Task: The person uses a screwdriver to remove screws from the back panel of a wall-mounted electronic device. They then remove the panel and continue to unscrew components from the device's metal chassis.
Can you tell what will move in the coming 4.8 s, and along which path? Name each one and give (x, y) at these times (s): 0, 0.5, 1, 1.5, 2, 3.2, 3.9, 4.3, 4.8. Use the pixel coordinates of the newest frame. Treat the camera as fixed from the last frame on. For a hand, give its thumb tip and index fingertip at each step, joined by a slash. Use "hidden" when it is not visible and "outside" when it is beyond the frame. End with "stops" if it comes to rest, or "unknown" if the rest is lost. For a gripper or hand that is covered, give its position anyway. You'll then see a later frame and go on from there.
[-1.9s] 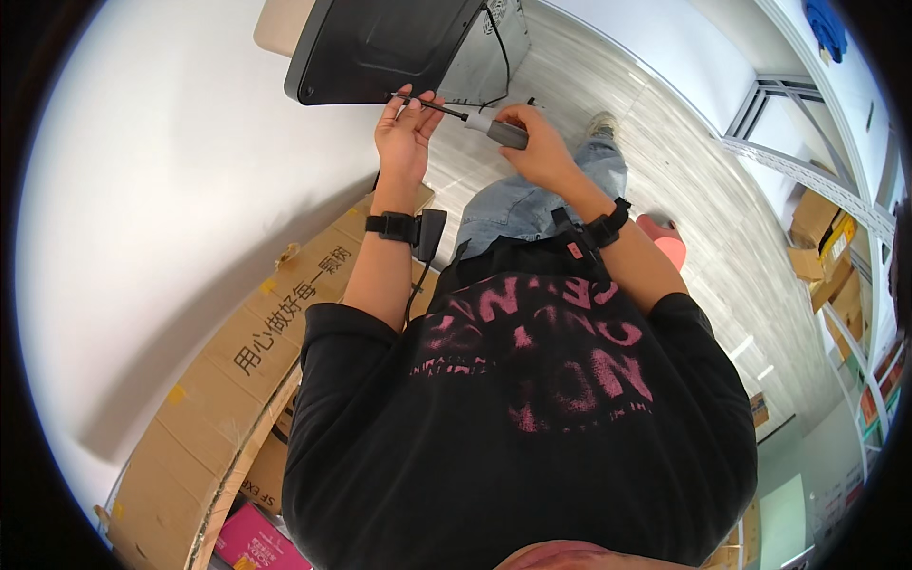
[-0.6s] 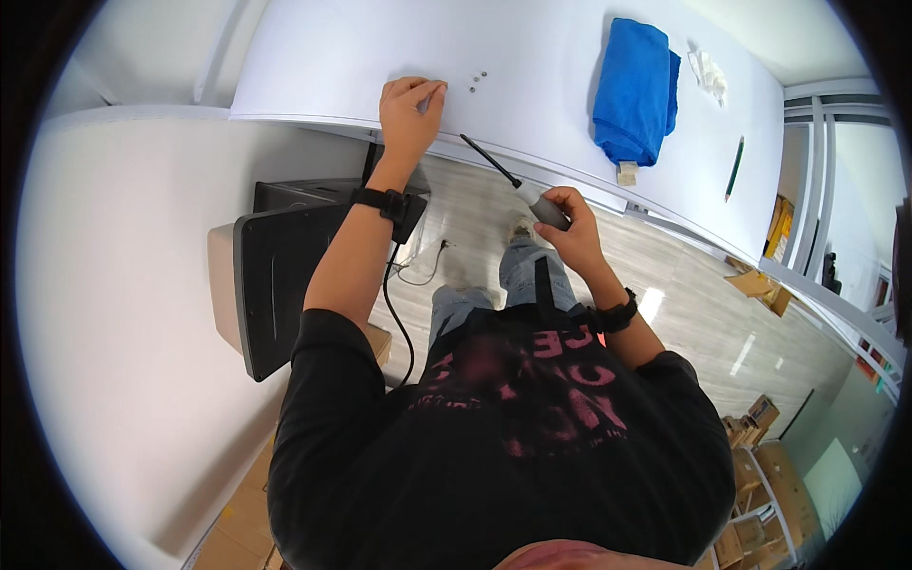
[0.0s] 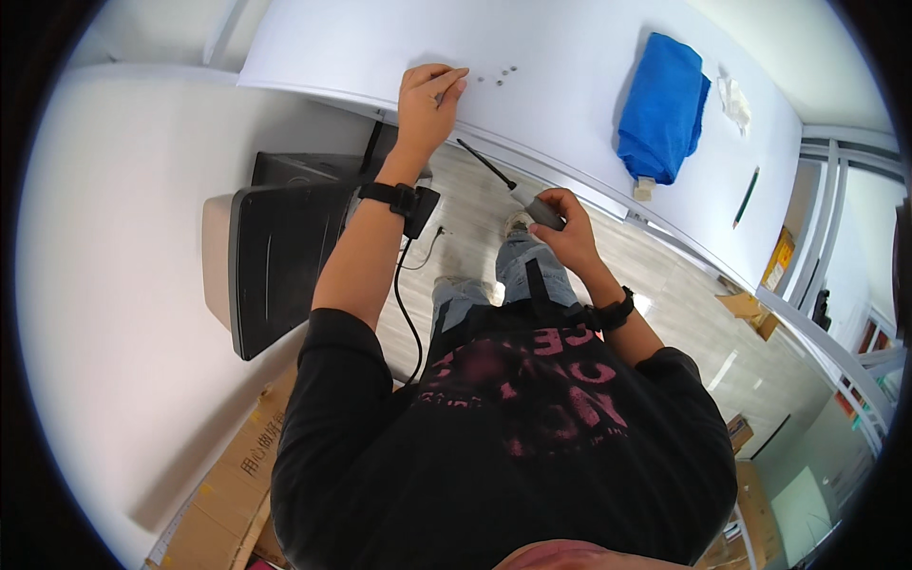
grey-handled screwdriver: (524, 198) (440, 228) (399, 299) (377, 315) stops
left hand: (463, 80)/(466, 71) (371, 230)/(382, 222) (355, 282)/(363, 275) (336, 300)/(342, 292) (337, 298)/(343, 291) (342, 295)/(347, 289) stops
right hand: (534, 228)/(540, 199) (454, 248)/(453, 226) (417, 309)/(415, 296) (397, 320)/(393, 315) (394, 323)/(393, 315) (389, 329)/(387, 312) (384, 332)/(383, 321) (388, 330)/(387, 313) (386, 330)/(386, 323)

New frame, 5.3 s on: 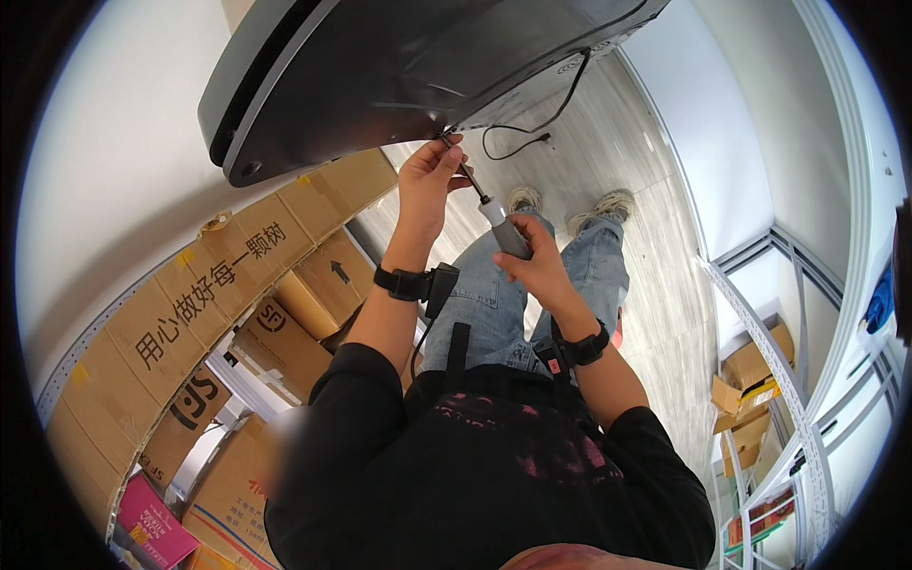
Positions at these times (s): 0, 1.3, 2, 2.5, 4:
grey-handled screwdriver: (493, 212) (810, 302) (799, 277) (729, 187) (681, 103)
small metal screw: (443, 135) hidden (881, 171) stops
left hand: (455, 149)/(461, 140) (867, 180)/(859, 183) (857, 149)/(861, 136) (671, 103)/(664, 102) (640, 31)/(638, 28)
right hand: (496, 257)/(503, 223) (794, 336)/(804, 310) (791, 312)/(793, 287) (731, 228)/(730, 201) (697, 139)/(701, 120)

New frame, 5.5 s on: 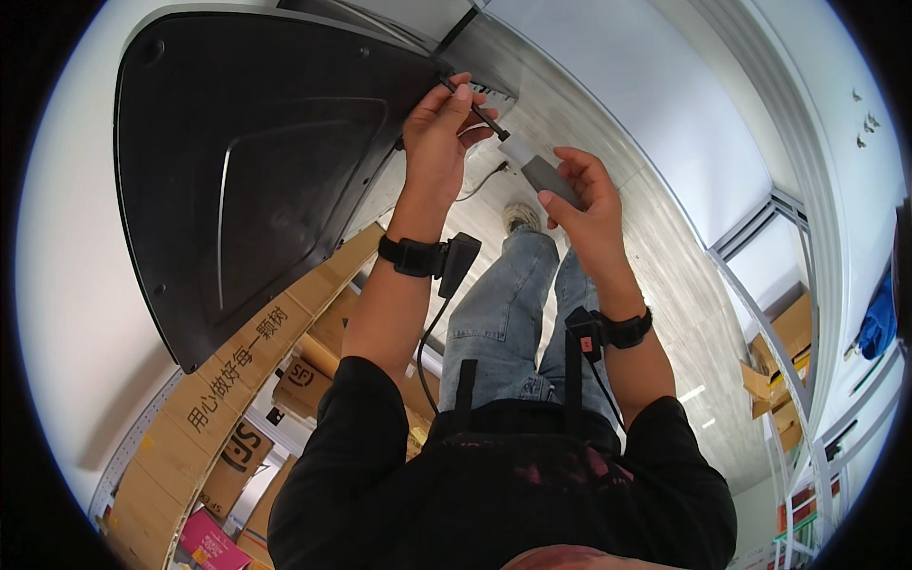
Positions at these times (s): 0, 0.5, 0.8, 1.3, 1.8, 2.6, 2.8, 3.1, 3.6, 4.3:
right hand: (542, 195)/(554, 152) (539, 193)/(551, 152) (540, 186)/(541, 158) (555, 172)/(539, 160) (569, 160)/(536, 167) (545, 185)/(538, 152) (537, 181)/(543, 143) (532, 190)/(533, 155) (531, 187)/(534, 154) (535, 182)/(537, 150)

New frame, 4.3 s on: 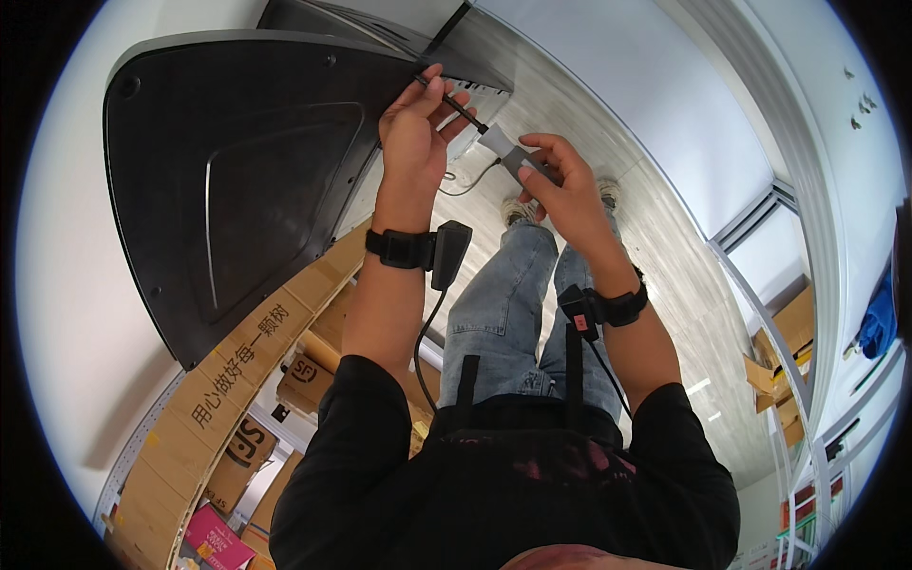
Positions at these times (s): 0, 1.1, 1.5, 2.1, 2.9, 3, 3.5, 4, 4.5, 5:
grey-handled screwdriver: (499, 142) (501, 146) (501, 146) (498, 146) (502, 143) (502, 143) (502, 140) (504, 140) (512, 138) (522, 141)
left hand: (436, 80)/(441, 68) (439, 82)/(442, 70) (438, 82)/(441, 69) (438, 81)/(442, 72) (441, 76)/(445, 70) (440, 76)/(446, 70) (441, 78)/(445, 71) (436, 80)/(444, 68) (445, 78)/(448, 67) (418, 75)/(448, 66)
right hand: (518, 177)/(520, 144) (514, 188)/(524, 148) (516, 188)/(520, 149) (521, 180)/(516, 154) (537, 162)/(517, 150) (533, 164)/(519, 147) (523, 175)/(527, 138) (527, 177)/(529, 143) (531, 180)/(538, 143) (538, 182)/(547, 147)

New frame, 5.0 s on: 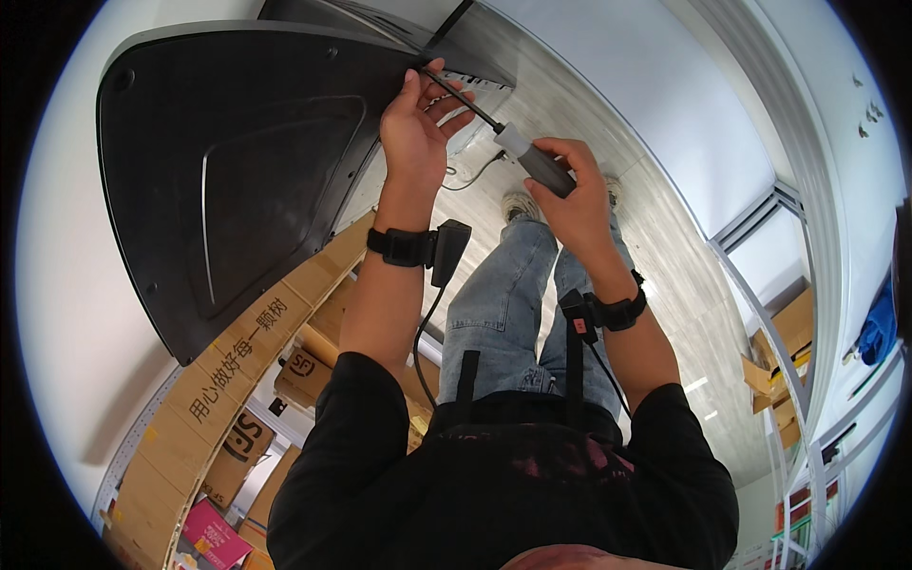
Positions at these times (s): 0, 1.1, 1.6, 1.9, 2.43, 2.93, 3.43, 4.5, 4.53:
grey-handled screwdriver: (514, 141) (681, 261) (686, 236) (671, 216) (498, 171) (450, 157) (448, 151) (439, 151) (441, 152)
small metal screw: (420, 68) hidden (856, 104) (872, 132) stops
left hand: (409, 74)/(440, 64) outside (779, 77)/(797, 63) (713, 83)/(719, 65) (361, 91)/(399, 70) (337, 81)/(364, 56) (331, 78)/(360, 58) (339, 80)/(362, 67) (340, 79)/(363, 67)
right hand: (531, 183)/(539, 147) (677, 313)/(701, 265) (687, 286)/(702, 244) (678, 264)/(687, 223) (549, 210)/(533, 175) (508, 184)/(483, 161) (517, 168)/(480, 157) (482, 227)/(495, 170) (479, 221)/(498, 166)

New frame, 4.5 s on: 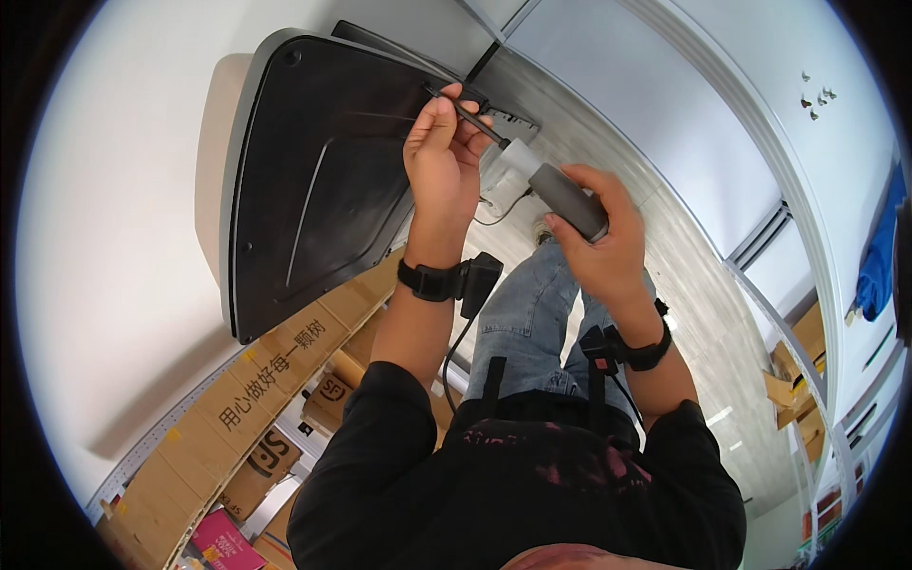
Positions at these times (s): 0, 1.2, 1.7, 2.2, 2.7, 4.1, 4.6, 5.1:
grey-handled screwdriver: (523, 160) (525, 155) (523, 156) (523, 160) (519, 165) (787, 287) (814, 281) (839, 313)
small metal screw: hidden (425, 87) (425, 87) (425, 87) (425, 87) hidden (845, 178) (840, 107)
left hand: (443, 98)/(458, 92) (448, 97)/(468, 87) (453, 94)/(466, 83) (454, 93)/(463, 77) (455, 98)/(461, 77) (815, 152)/(816, 163) (834, 147)/(832, 157) (832, 83)/(827, 83)
right hand: (551, 214)/(567, 170) (569, 198)/(584, 148) (550, 212)/(577, 157) (546, 215)/(565, 158) (550, 215)/(549, 176) (771, 344)/(801, 309) (807, 333)/(823, 293) (830, 357)/(841, 327)

